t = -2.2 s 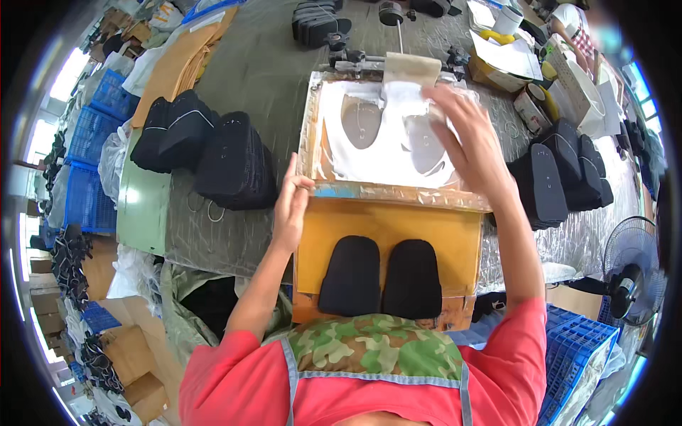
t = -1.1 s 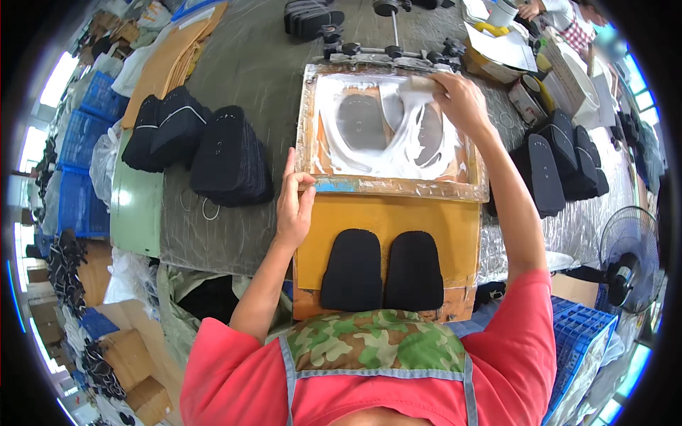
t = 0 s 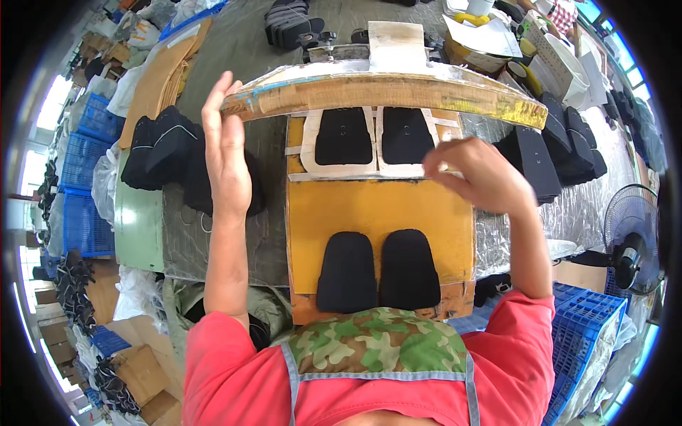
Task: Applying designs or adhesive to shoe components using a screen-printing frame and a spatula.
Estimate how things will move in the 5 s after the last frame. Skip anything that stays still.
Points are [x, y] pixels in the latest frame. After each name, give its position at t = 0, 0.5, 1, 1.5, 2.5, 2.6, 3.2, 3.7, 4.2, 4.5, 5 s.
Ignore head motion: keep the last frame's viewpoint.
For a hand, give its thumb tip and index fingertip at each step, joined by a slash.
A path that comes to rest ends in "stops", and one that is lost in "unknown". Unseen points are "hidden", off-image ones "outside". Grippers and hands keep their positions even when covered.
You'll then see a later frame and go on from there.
black fabric shoe piece: [343, 136] [348, 137] [345, 138] [170, 186] [221, 169] [216, 166] stops
black fabric shoe piece: [406, 135] [412, 140] [541, 166] [542, 153] [543, 167] stops
black fabric shoe piece: hidden hidden hidden hidden hidden hidden hidden [414, 242] [411, 142] [415, 144] [420, 159]
black fabric shoe piece: [409, 271] [409, 271] [409, 271] [409, 271] [409, 271] [409, 271] [412, 271] [416, 240] [411, 141] [415, 143] [439, 239]
left hand: [235, 112]/[226, 76] [328, 125]/[328, 114] [316, 134]/[315, 127] [149, 181]/[147, 170] [224, 132]/[231, 124] [219, 136]/[227, 124] [343, 266]/[351, 237] [343, 261]/[349, 239] [344, 263]/[351, 243] [347, 264]/[353, 254] [344, 254]/[361, 230]
right hand: [441, 174]/[435, 169] [424, 131]/[427, 121] [555, 156]/[556, 143] [532, 169]/[556, 143] [421, 262]/[417, 240] [421, 263]/[413, 249] [418, 258]/[410, 244] [424, 210]/[422, 201] [411, 112]/[419, 99] [420, 109]/[425, 99] [448, 194]/[443, 184]

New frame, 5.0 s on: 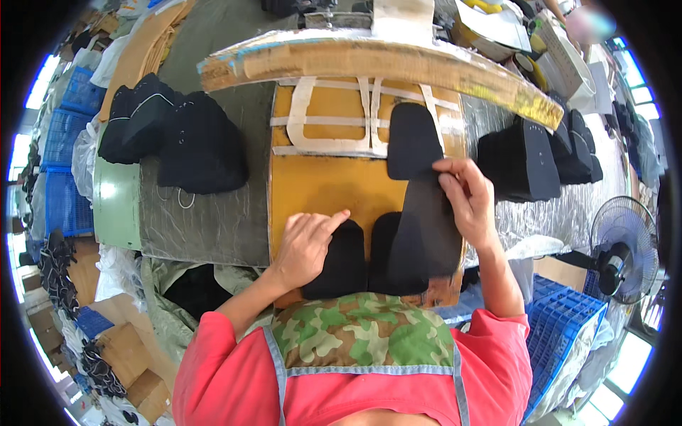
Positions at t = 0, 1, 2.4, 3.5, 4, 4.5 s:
wooden screen-printing frame: [384, 62] [384, 62] [384, 62] [384, 62] [387, 62] [379, 112]
flat ink spatula: [403, 19] [403, 19] [403, 19] [403, 19] [403, 19] [401, 46]
black fabric shoe piece: [337, 259] [343, 115] [341, 115] [344, 114] [328, 114] [328, 114]
black fabric shoe piece: [413, 142] [401, 121] stops
black fabric shoe piece: [426, 226] [397, 256] stops
left hand: [326, 238]/[345, 213] [326, 98]/[325, 75] [361, 112]/[352, 79] [345, 112]/[340, 83] [190, 96]/[209, 50] [288, 173]/[286, 165]
right hand: [441, 181]/[436, 170] [389, 121]/[403, 90] [375, 124]/[382, 86] [400, 112]/[405, 91] [463, 153]/[459, 141] [410, 48]/[412, 26]

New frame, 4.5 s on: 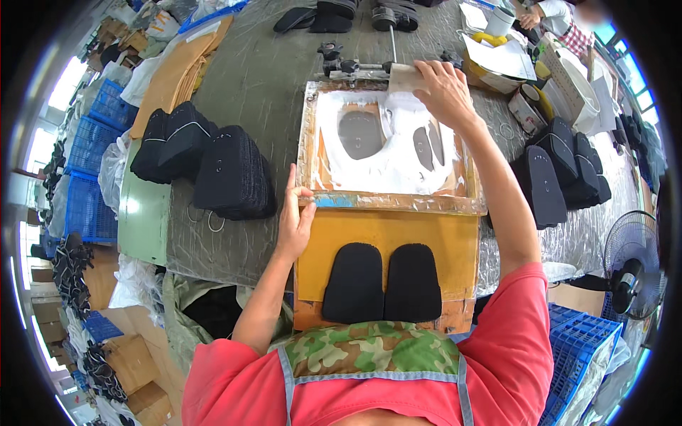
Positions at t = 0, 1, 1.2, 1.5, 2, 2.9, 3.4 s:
wooden screen-printing frame: [391, 147] [384, 145] [380, 143] [381, 146] [382, 104] [388, 104] [388, 104]
flat ink spatula: [410, 83] [358, 109] [347, 118] [387, 108] [385, 57] stops
black fabric shoe piece: [346, 151] [346, 151] [346, 151] [346, 151] [346, 151] [345, 148] [249, 210]
black fabric shoe piece: [408, 153] [408, 153] [408, 153] [408, 153] [408, 153] [548, 181] [532, 178]
left hand: [309, 203]/[307, 196] [309, 202]/[307, 192] [308, 204]/[307, 195] [308, 204]/[307, 194] [248, 129]/[241, 93] [325, 142]/[324, 134] [225, 225]/[221, 209]
right hand: [419, 84]/[419, 63] [373, 118]/[373, 106] [365, 118]/[355, 113] [409, 109]/[398, 99] [471, 221]/[461, 209] [564, 180]/[568, 162] [547, 165]/[556, 150]

